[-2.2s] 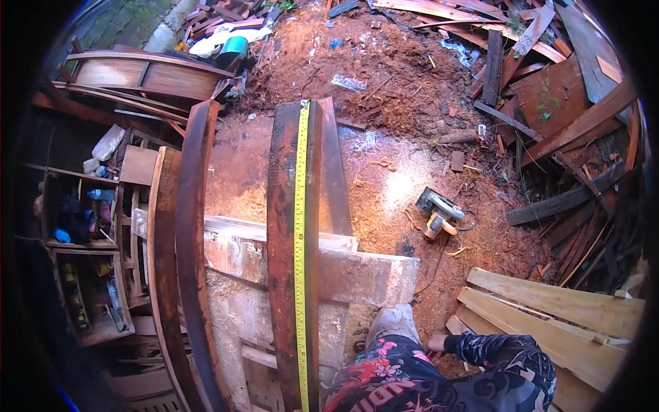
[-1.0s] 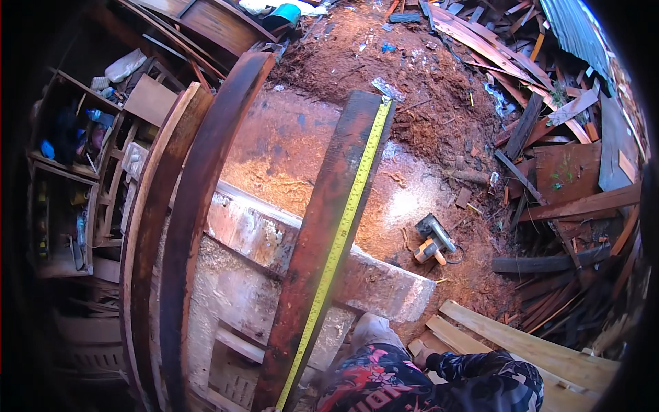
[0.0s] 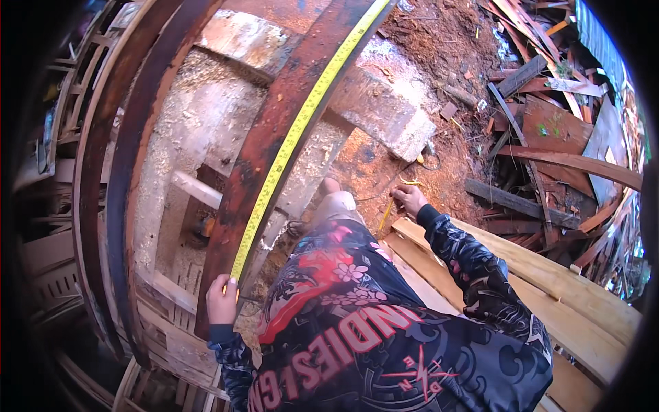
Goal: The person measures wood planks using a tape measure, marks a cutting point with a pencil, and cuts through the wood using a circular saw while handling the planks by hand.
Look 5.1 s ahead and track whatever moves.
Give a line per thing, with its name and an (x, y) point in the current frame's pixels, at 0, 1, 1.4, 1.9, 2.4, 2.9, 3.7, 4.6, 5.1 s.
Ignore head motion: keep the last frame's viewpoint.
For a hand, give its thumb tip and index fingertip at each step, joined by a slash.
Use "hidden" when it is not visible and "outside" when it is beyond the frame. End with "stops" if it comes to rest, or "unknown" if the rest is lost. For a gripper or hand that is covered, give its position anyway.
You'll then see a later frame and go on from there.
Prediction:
yellow and black tape measure: (291, 139) (268, 215) (259, 234) (263, 243) (264, 250) (263, 251) (263, 251) (263, 250) (286, 260)
yellow pencil: (386, 213) (286, 214) (213, 254) (220, 263) (228, 263) (230, 265) (231, 265) (234, 268) (379, 165)
left hand: (231, 279)/(229, 280) (220, 331)/(218, 334) (222, 327)/(221, 330) (228, 328)/(225, 332) (232, 329)/(229, 333) (232, 328)/(228, 332) (231, 328)/(229, 332) (231, 328)/(228, 332) (248, 352)/(245, 353)
right hand: (390, 193)/(391, 199) (279, 218)/(283, 216) (221, 267)/(220, 259) (219, 273)/(221, 264) (227, 271)/(229, 262) (227, 272)/(233, 263) (229, 270)/(232, 266) (226, 272)/(232, 264) (361, 155)/(350, 158)

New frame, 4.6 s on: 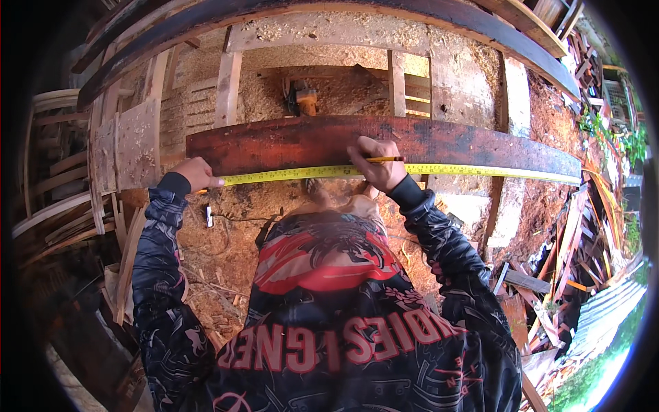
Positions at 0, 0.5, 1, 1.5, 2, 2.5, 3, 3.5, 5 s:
yellow and black tape measure: (340, 171) (356, 201) (374, 213) (392, 124) (439, 78) (456, 71) (467, 74) stops
yellow pencil: (383, 160) (502, 232) (496, 195) (482, 144) (454, 79) (458, 69) (493, 77) stops
reddish-brown wood plank: (407, 140) (407, 140) (407, 140) (407, 140) (407, 140) (407, 140) (407, 140) (379, 146) (442, 191)
left hand: (221, 183)/(207, 182) (214, 225)/(202, 221) (208, 238)/(199, 233) (343, 147)/(338, 134) (440, 28)/(451, 61) (328, 100)/(331, 97) (234, 168)/(236, 165) (218, 132)/(215, 120) (446, 162)/(442, 158)
right hand: (350, 149)/(364, 152) (493, 216)/(484, 209) (572, 189)/(566, 184) (474, 97)/(467, 80) (440, 108)/(457, 58) (454, 88)/(470, 63) (488, 110)/(488, 110) (349, 165)/(339, 164) (385, 287)/(381, 279)

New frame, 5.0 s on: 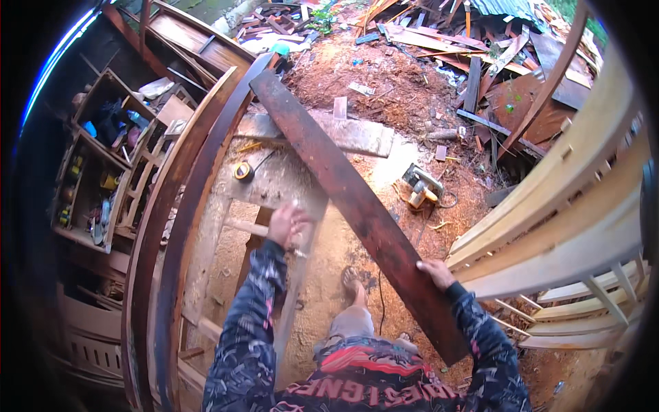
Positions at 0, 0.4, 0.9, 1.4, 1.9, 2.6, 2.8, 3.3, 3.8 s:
reddish-brown wood plank: (350, 196) (340, 182) (255, 204) (278, 195) (330, 161) (337, 135) (332, 121) (328, 130) (321, 131)
left hand: (295, 203)/(297, 203) (305, 145)/(310, 150) (176, 165)/(185, 165) (164, 308)/(169, 297) (293, 271)/(294, 265) (318, 240)/(328, 249) (315, 209)/(294, 204) (324, 232)/(285, 208) (249, 178)/(234, 188)
right hand: (420, 264)/(418, 265) (422, 272)/(422, 272) (369, 236)/(368, 235) (317, 127)/(317, 131) (335, 108)/(328, 111) (338, 103)/(333, 101) (332, 98)/(323, 85) (335, 99)/(343, 86) (338, 99)/(344, 87)

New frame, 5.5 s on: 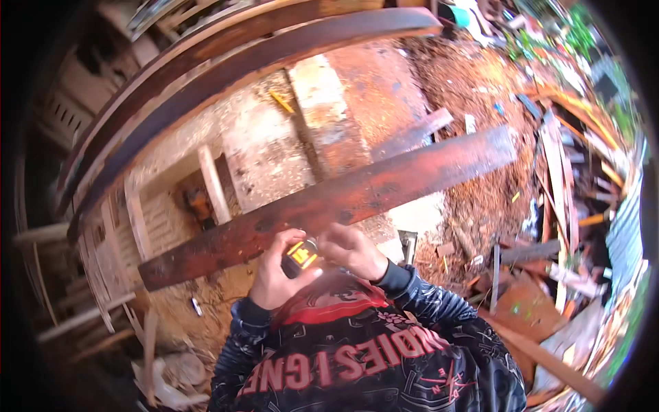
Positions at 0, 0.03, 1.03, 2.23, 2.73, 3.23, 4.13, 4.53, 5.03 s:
yellow and black tape measure: (300, 256) (301, 251) (319, 280) (183, 269) (181, 263) (185, 265) (189, 262) (192, 265) (199, 263)
left hand: (317, 268)/(303, 236) (316, 265)/(303, 230) (296, 278)/(282, 279) (175, 271)/(181, 267) (171, 264)/(178, 258) (173, 264)/(176, 263) (176, 258)/(178, 259) (178, 262)/(182, 263) (187, 261)/(189, 265)
right hand: (327, 246)/(326, 246) (329, 246)/(327, 246) (319, 299)/(310, 262) (183, 288)/(169, 248) (180, 282)/(170, 242) (185, 282)/(180, 251) (188, 274)/(186, 256) (191, 275)/(189, 257) (198, 273)/(196, 257)

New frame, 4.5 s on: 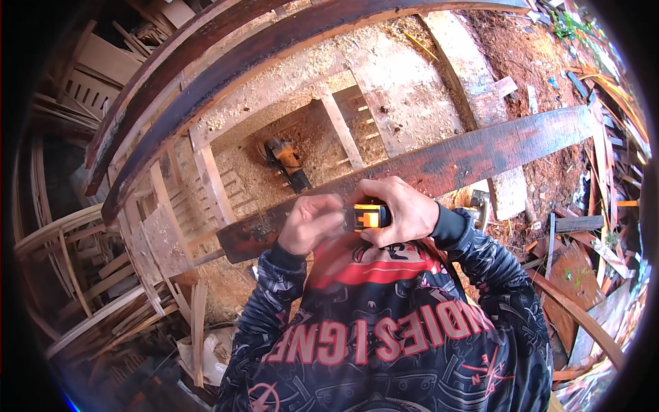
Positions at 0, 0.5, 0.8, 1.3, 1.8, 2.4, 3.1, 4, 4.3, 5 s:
yellow and black tape measure: (370, 216) (375, 214) (379, 217) (377, 215) (377, 205) (384, 199) (385, 198) (315, 212) (313, 215) (332, 195)
left hand: (338, 216)/(343, 218) (348, 215)/(350, 219) (352, 217)/(355, 223) (348, 213)/(351, 216) (347, 198)/(347, 203) (303, 194)/(300, 194) (298, 198)/(294, 189) (207, 243)/(209, 244) (218, 247)/(219, 252) (198, 257)/(204, 254)
right hand: (368, 230)/(359, 207) (374, 226)/(365, 206) (377, 233)/(368, 213) (378, 230)/(367, 210) (372, 225)/(365, 196) (382, 217)/(376, 178) (386, 221)/(381, 175) (429, 197)/(426, 172) (418, 193)/(417, 173) (485, 165)/(478, 147)

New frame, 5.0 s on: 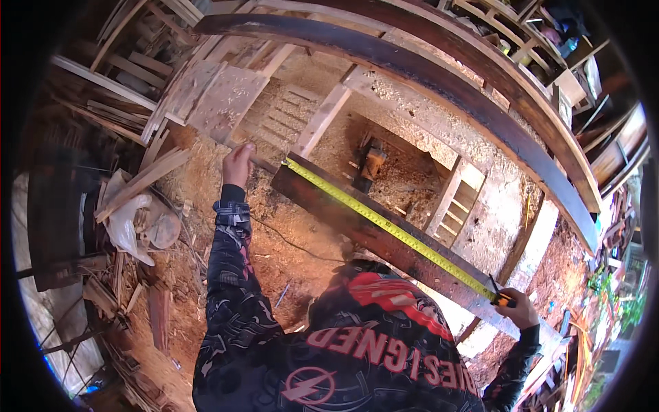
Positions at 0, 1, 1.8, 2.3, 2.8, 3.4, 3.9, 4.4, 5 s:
yellow and black tape measure: (391, 228) (496, 304) (503, 308) (505, 305) (519, 315) (494, 323) (442, 313) (466, 321) (473, 321)
left hand: (248, 148)/(253, 151) (419, 195)/(416, 187) (468, 257)/(467, 252) (510, 300)/(512, 295) (500, 300)/(501, 296) (497, 341)/(499, 341) (431, 298)/(427, 305) (442, 265)/(439, 266) (402, 142)/(404, 144)
right hand: (497, 309)/(500, 296) (547, 349)/(548, 337) (550, 349)/(551, 339) (551, 346)/(553, 336) (551, 348)/(553, 336) (496, 353)/(487, 344) (486, 374)/(480, 375) (495, 376)/(490, 377) (493, 374)/(485, 370)

